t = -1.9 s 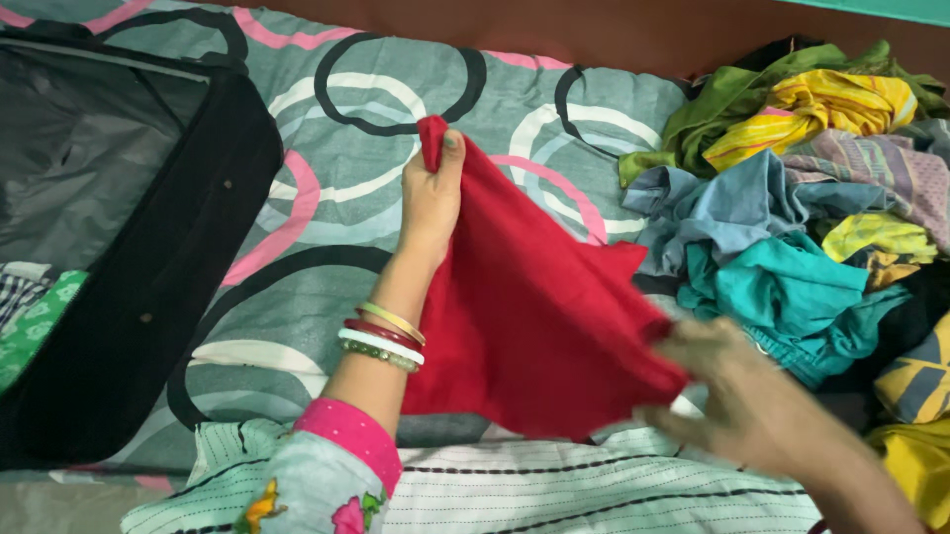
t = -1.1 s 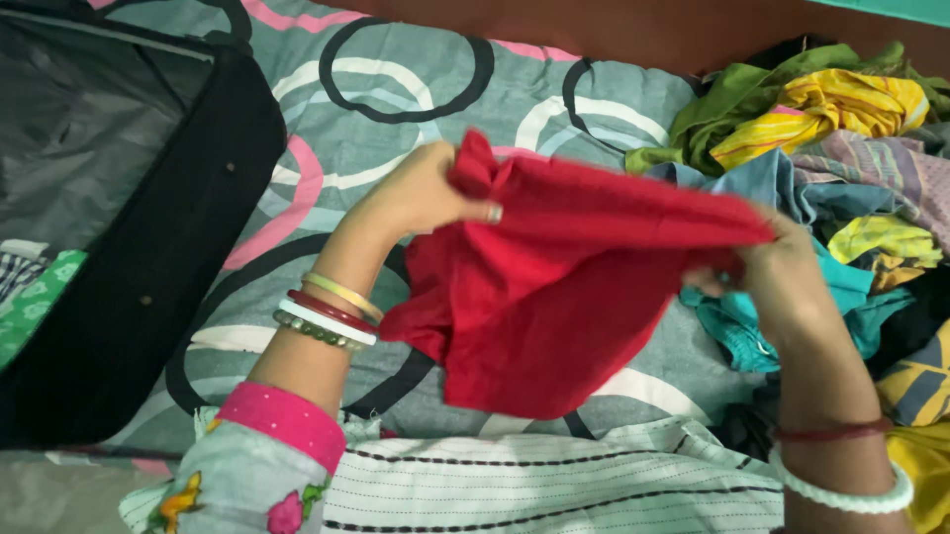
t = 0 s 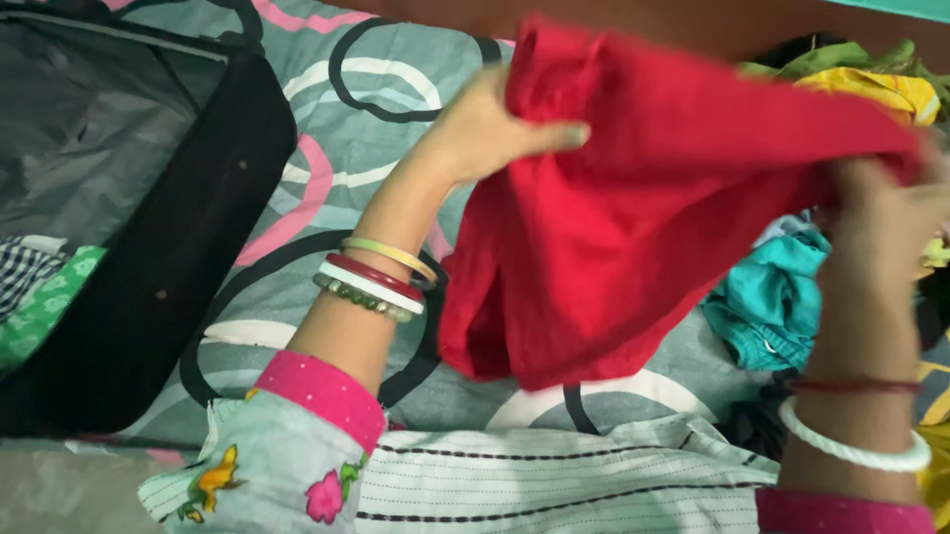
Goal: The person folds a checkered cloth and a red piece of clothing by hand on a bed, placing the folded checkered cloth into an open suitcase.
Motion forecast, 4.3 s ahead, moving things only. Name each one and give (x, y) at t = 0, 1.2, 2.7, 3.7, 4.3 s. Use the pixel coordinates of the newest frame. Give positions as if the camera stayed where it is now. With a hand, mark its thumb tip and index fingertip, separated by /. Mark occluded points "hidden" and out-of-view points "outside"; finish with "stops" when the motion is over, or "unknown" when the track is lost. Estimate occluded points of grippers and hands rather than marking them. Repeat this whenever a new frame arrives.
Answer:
red garment: (623, 200) (548, 266) (544, 298) (617, 300) (599, 309)
left hand: (579, 136)/(569, 96) (444, 167)/(449, 165) (335, 200)/(354, 196) (392, 219)/(387, 221) (391, 318)/(374, 298)
right hand: (835, 150)/(858, 130) (750, 261)/(735, 242) (772, 277)/(780, 277) (885, 291)/(898, 268) (645, 407)/(682, 395)

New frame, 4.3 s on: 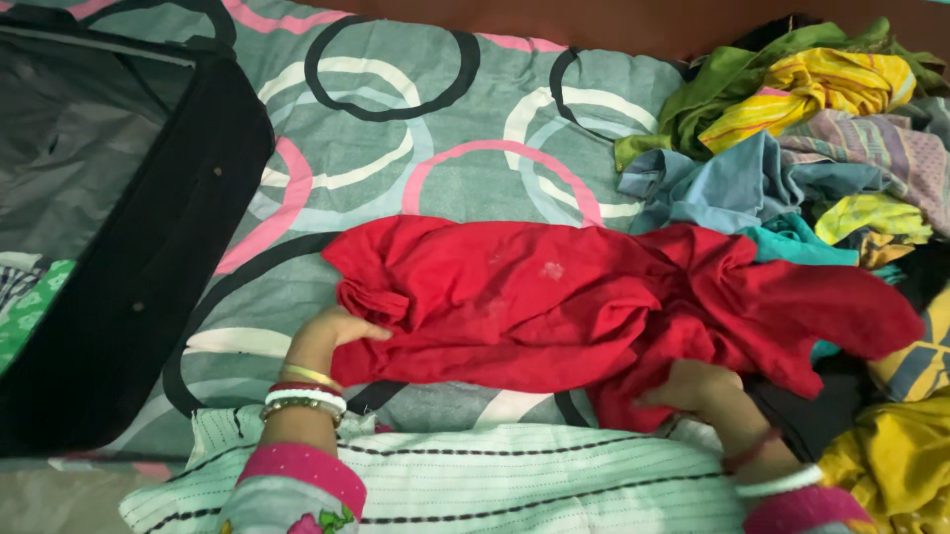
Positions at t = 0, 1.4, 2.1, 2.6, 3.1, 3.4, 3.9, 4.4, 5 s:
red garment: (594, 309) (570, 290) (577, 294) (590, 318) (583, 324) (557, 326) (542, 320) (541, 314) (539, 325)
left hand: (385, 325)/(367, 305) (394, 273)/(373, 260) (487, 361)/(477, 316) (410, 330)/(397, 278) (326, 283)/(343, 275) (270, 232)/(290, 223) (320, 210)/(313, 199) (337, 241)/(318, 208) (422, 298)/(406, 281)
right hand: (644, 405)/(680, 391) (673, 315)/(668, 302) (777, 286)/(759, 298) (808, 375)/(809, 344) (818, 366)/(823, 353) (835, 313)/(839, 308) (754, 299)/(782, 284) (690, 270)/(700, 235) (499, 267)/(500, 256)

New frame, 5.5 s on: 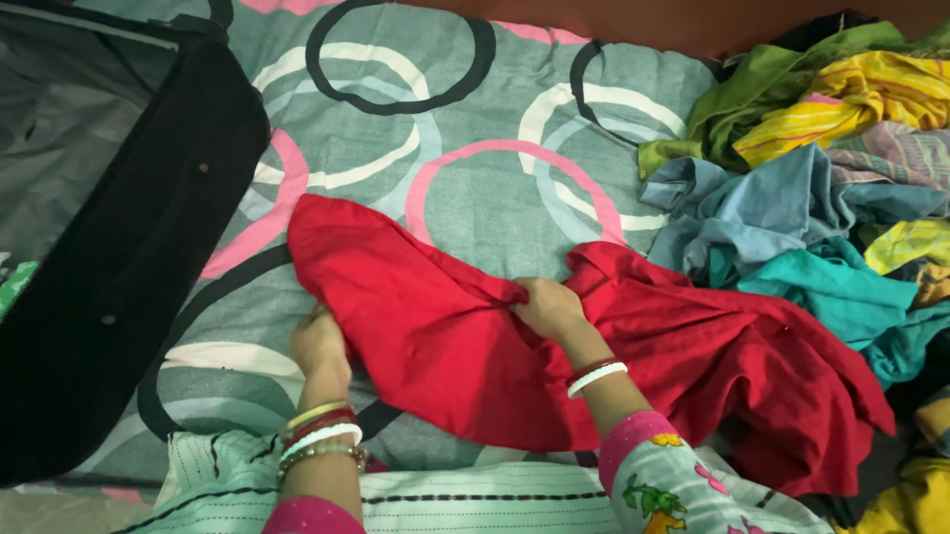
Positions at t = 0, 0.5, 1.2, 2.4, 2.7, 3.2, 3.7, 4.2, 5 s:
red garment: (549, 363) (557, 356) (575, 363) (572, 366) (596, 361) (602, 356) (604, 362) (606, 361) (622, 365)
left hand: (323, 309)/(324, 315) (304, 275)/(287, 274) (371, 267)/(375, 259) (330, 308)/(329, 305) (333, 307)/(349, 268) (297, 309)/(296, 305) (361, 305)/(327, 299) (391, 305)/(390, 295) (445, 288)/(422, 240)
right hand: (514, 308)/(514, 284) (522, 293)/(522, 281) (547, 315)/(538, 300) (540, 316)/(536, 295) (455, 290)/(473, 268) (490, 297)/(484, 287) (469, 293)/(475, 306) (457, 348)/(458, 321) (450, 255)/(438, 250)

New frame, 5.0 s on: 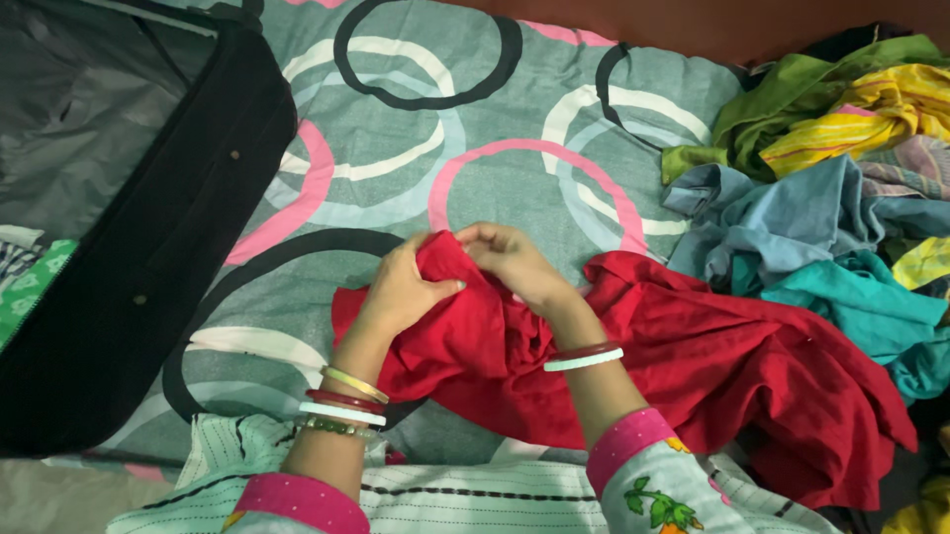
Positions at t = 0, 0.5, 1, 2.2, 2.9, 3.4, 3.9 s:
red garment: (631, 363) (625, 350) (604, 343) (518, 351) (518, 341) (527, 331) (540, 326)
left hand: (459, 283)/(437, 235) (394, 220)/(384, 215) (332, 206)/(317, 196) (194, 231)/(191, 221) (180, 227)/(128, 197) (230, 192)/(198, 189) (379, 247)/(342, 197)
right hand: (465, 251)/(453, 246) (465, 330)/(472, 258) (473, 320)/(482, 274) (499, 327)/(502, 308) (502, 273)/(498, 261) (525, 255)/(530, 232) (534, 254)/(543, 219)

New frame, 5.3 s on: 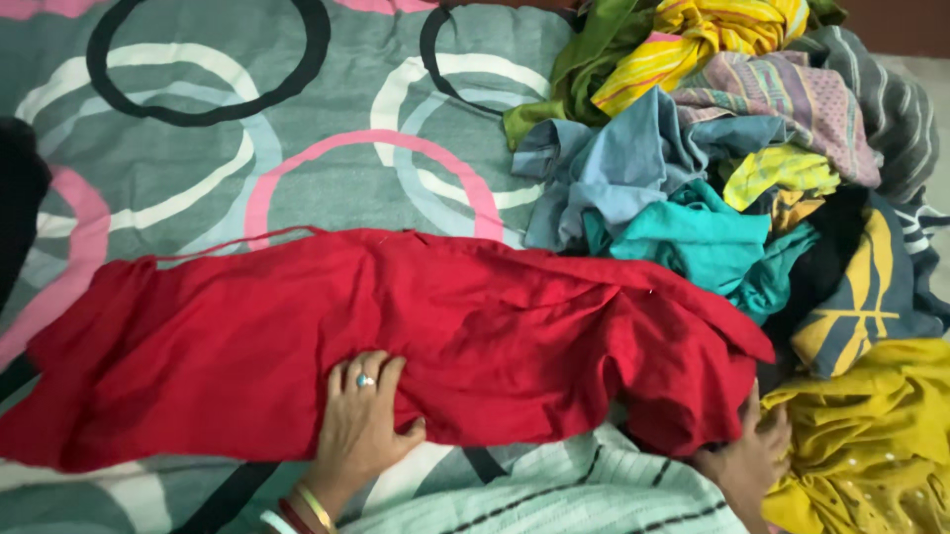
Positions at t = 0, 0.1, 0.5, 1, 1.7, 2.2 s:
red garment: (408, 338) (411, 337) (402, 331) (387, 328) (388, 331) (367, 333)
mustard yellow garment: (864, 442) (860, 434) (811, 383) (766, 272) (757, 312) (757, 312)
teal garment: (701, 249) (701, 249) (708, 209) (714, 160) (706, 182) (706, 182)
left hand: (423, 420)/(398, 355) (445, 416)/(424, 350) (479, 407)/(476, 345) (473, 401)/(470, 341) (483, 398)/(477, 344) (485, 399)/(480, 344)
right hand: (687, 436)/(755, 389) (687, 393)/(751, 367) (671, 300)/(730, 276) (672, 214)/(719, 189) (663, 351)/(677, 328) (574, 233)/(648, 220)

